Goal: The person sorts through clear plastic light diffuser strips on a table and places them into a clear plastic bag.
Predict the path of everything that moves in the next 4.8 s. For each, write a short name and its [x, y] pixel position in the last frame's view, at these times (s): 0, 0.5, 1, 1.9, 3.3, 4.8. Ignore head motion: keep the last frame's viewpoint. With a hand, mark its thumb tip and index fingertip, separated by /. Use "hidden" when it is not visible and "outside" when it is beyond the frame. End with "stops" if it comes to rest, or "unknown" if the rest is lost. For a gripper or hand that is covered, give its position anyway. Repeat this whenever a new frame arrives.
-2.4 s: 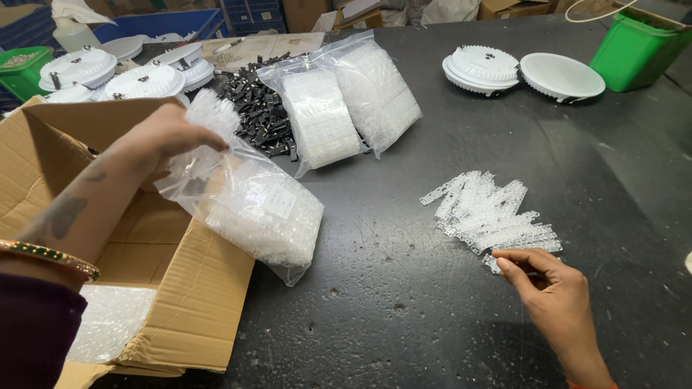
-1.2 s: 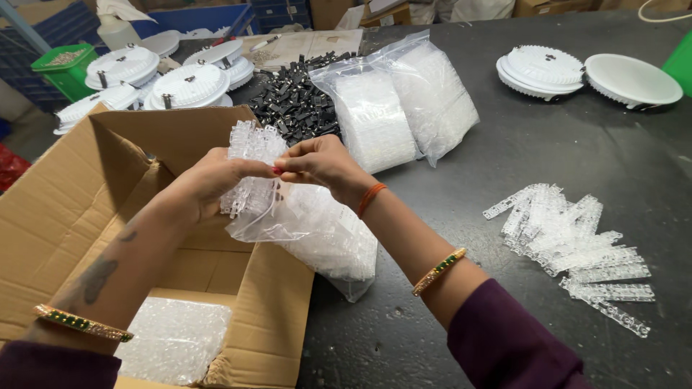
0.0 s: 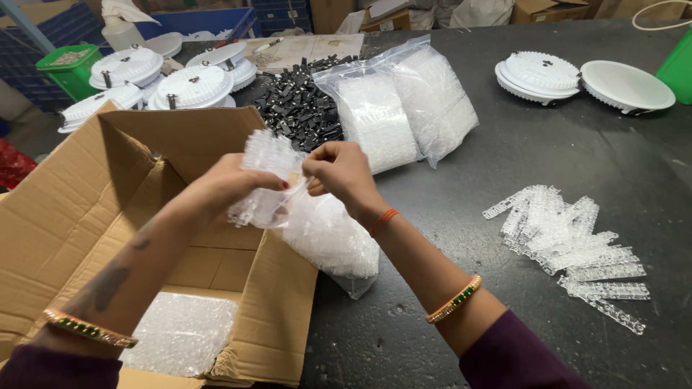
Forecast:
open clear zip bag of diffuser strips: [327, 232] [329, 220] [324, 216] stops
bundle of clear diffuser strips: [265, 179] [275, 174] [296, 186] hidden hidden hidden
bundle of clear diffuser strips: hidden hidden hidden hidden [549, 308] [534, 316]
left hand: [279, 183]/[284, 175] [291, 187]/[292, 175] [311, 167]/[304, 165] [285, 176]/[284, 184] [488, 280]/[489, 276] [533, 308]/[537, 294]
right hand: [307, 166]/[304, 166] [321, 135]/[325, 150] [307, 132]/[312, 144] [371, 132]/[371, 134] [574, 322]/[573, 314] [590, 300]/[597, 293]

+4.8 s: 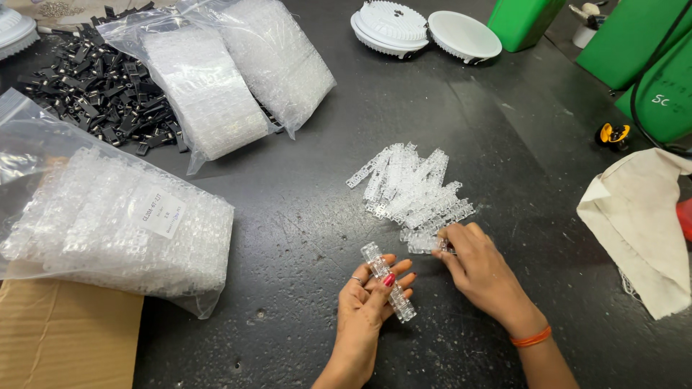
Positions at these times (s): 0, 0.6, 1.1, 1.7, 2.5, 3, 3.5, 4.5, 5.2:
bundle of clear diffuser strips: [388, 282] [390, 282] [361, 279] [345, 288] [343, 282] [353, 275] [356, 280] [309, 271] [319, 273]
left hand: [384, 275]/[391, 258] [395, 280]/[389, 257] [374, 275]/[390, 268] [343, 254]/[349, 273] [372, 266]/[363, 262] [369, 263]/[359, 255] [380, 268]/[367, 266] [327, 247]/[328, 250] [333, 248]/[335, 252]
right hand: [437, 251]/[443, 242] [421, 253]/[407, 233] [391, 271]/[377, 252] [432, 258]/[429, 246] [385, 285]/[380, 265] [379, 286]/[372, 267] [434, 245]/[431, 222] [438, 256]/[436, 244] [437, 267]/[442, 252]

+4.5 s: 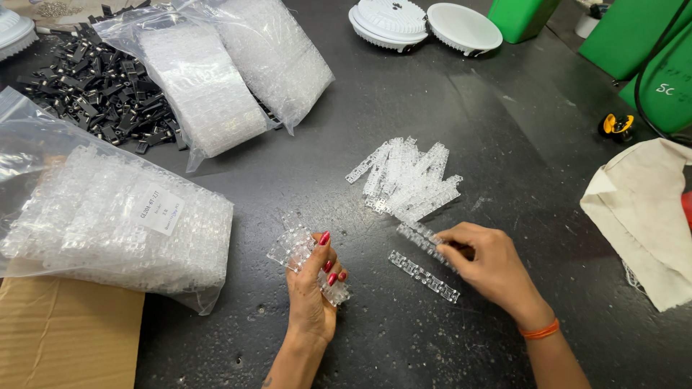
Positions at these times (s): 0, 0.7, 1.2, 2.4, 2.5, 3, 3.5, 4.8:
bundle of clear diffuser strips: [309, 266] [319, 268] [355, 279] [318, 268] [319, 268] [320, 267] [330, 273] [294, 265]
left hand: [327, 241]/[328, 244] [332, 242]/[335, 246] [364, 255]/[365, 244] [327, 243]/[329, 244] [328, 244]/[331, 244] [330, 244]/[331, 242] [342, 249]/[343, 249] [303, 236]/[300, 231]
right hand: [438, 248]/[436, 236] [437, 259]/[442, 245] [384, 288]/[379, 275] [472, 225]/[465, 219] [478, 223]/[471, 217] [452, 296]/[475, 282] [446, 247]/[439, 253] [422, 302]/[427, 273]

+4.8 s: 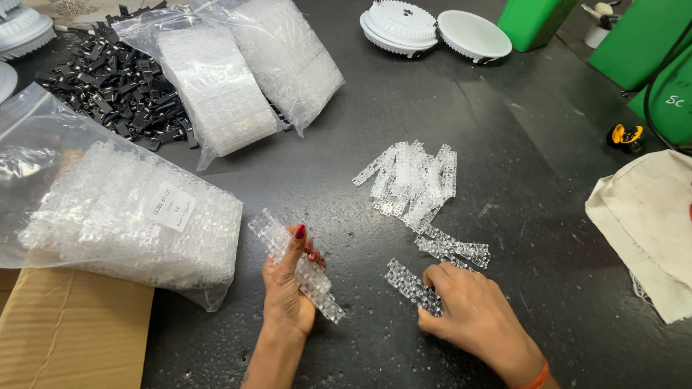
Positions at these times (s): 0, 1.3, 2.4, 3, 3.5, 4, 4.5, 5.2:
bundle of clear diffuser strips: [297, 266] [311, 276] [327, 272] [335, 276] [319, 263] [315, 264] [323, 265] [321, 264]
left hand: [307, 237]/[304, 233] [341, 263]/[338, 252] [348, 257]/[341, 247] [363, 260]/[351, 250] [338, 253]/[329, 239] [327, 247]/[322, 240] [339, 252]/[330, 244] [342, 254]/[331, 242]
right hand: [423, 306]/[428, 278] [344, 260]/[336, 236] [459, 254]/[489, 259] [408, 264]/[408, 255] [432, 267]/[437, 248] [443, 176]/[461, 185] [470, 210]/[466, 214] [445, 194]/[437, 195]

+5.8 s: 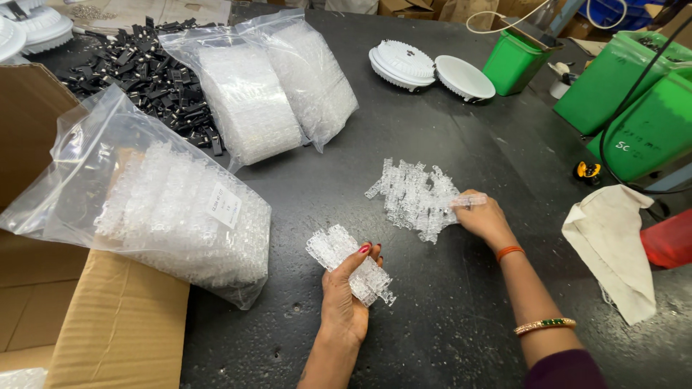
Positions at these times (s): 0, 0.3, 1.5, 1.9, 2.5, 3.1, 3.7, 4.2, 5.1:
bundle of clear diffuser strips: [349, 265] [347, 265] [344, 263] [338, 261] [350, 263] [383, 284] [386, 275] [431, 291] [443, 311]
left hand: [364, 252]/[361, 244] [363, 251]/[360, 245] [361, 255]/[344, 250] [354, 252]/[350, 234] [363, 254]/[363, 244] [411, 280]/[396, 264] [411, 279]/[388, 253] [448, 312]/[425, 270] [455, 332]/[439, 285]
right hand: [453, 207]/[459, 203] [478, 203]/[477, 197] [428, 232]/[444, 221] [444, 237]/[459, 223] [468, 250]/[472, 242] [494, 270]/[483, 258] [429, 313]/[417, 263] [436, 318]/[458, 253] [422, 308]/[440, 273]

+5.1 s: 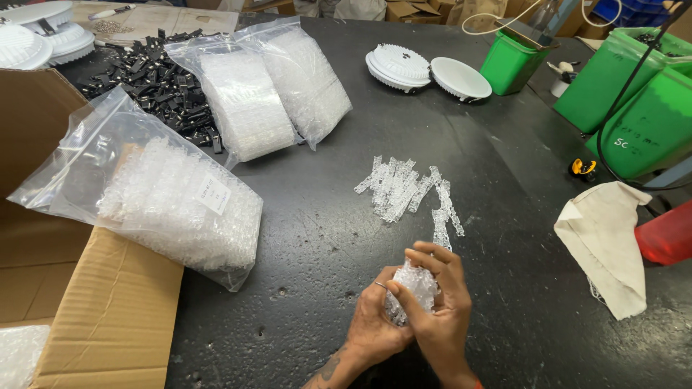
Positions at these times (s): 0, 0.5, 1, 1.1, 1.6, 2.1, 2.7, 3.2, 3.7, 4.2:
open clear zip bag of diffuser strips: [158, 194] [158, 194] [158, 194] [158, 194] [158, 194] [158, 194] [168, 202] [165, 221] [144, 221] [156, 214]
bundle of clear diffuser strips: [411, 292] [414, 298] [412, 296] [417, 294] [412, 296] [275, 137] [55, 65] [87, 86] [37, 110] [19, 107]
left hand: [424, 313]/[412, 269] [431, 314]/[408, 254] [436, 310]/[421, 278] [437, 312]/[420, 277] [429, 316]/[411, 266] [294, 151]/[250, 91] [83, 107]/[11, 49] [123, 97]/[83, 83] [69, 104]/[79, 106] [57, 107]/[58, 107]
right hand: [389, 287]/[406, 254] [405, 280]/[407, 271] [415, 279]/[412, 251] [426, 278]/[426, 244] [432, 305]/[425, 244] [426, 283]/[423, 253] [388, 281]/[383, 266] [119, 144]/[111, 117] [99, 163]/[66, 138] [112, 162]/[89, 150]

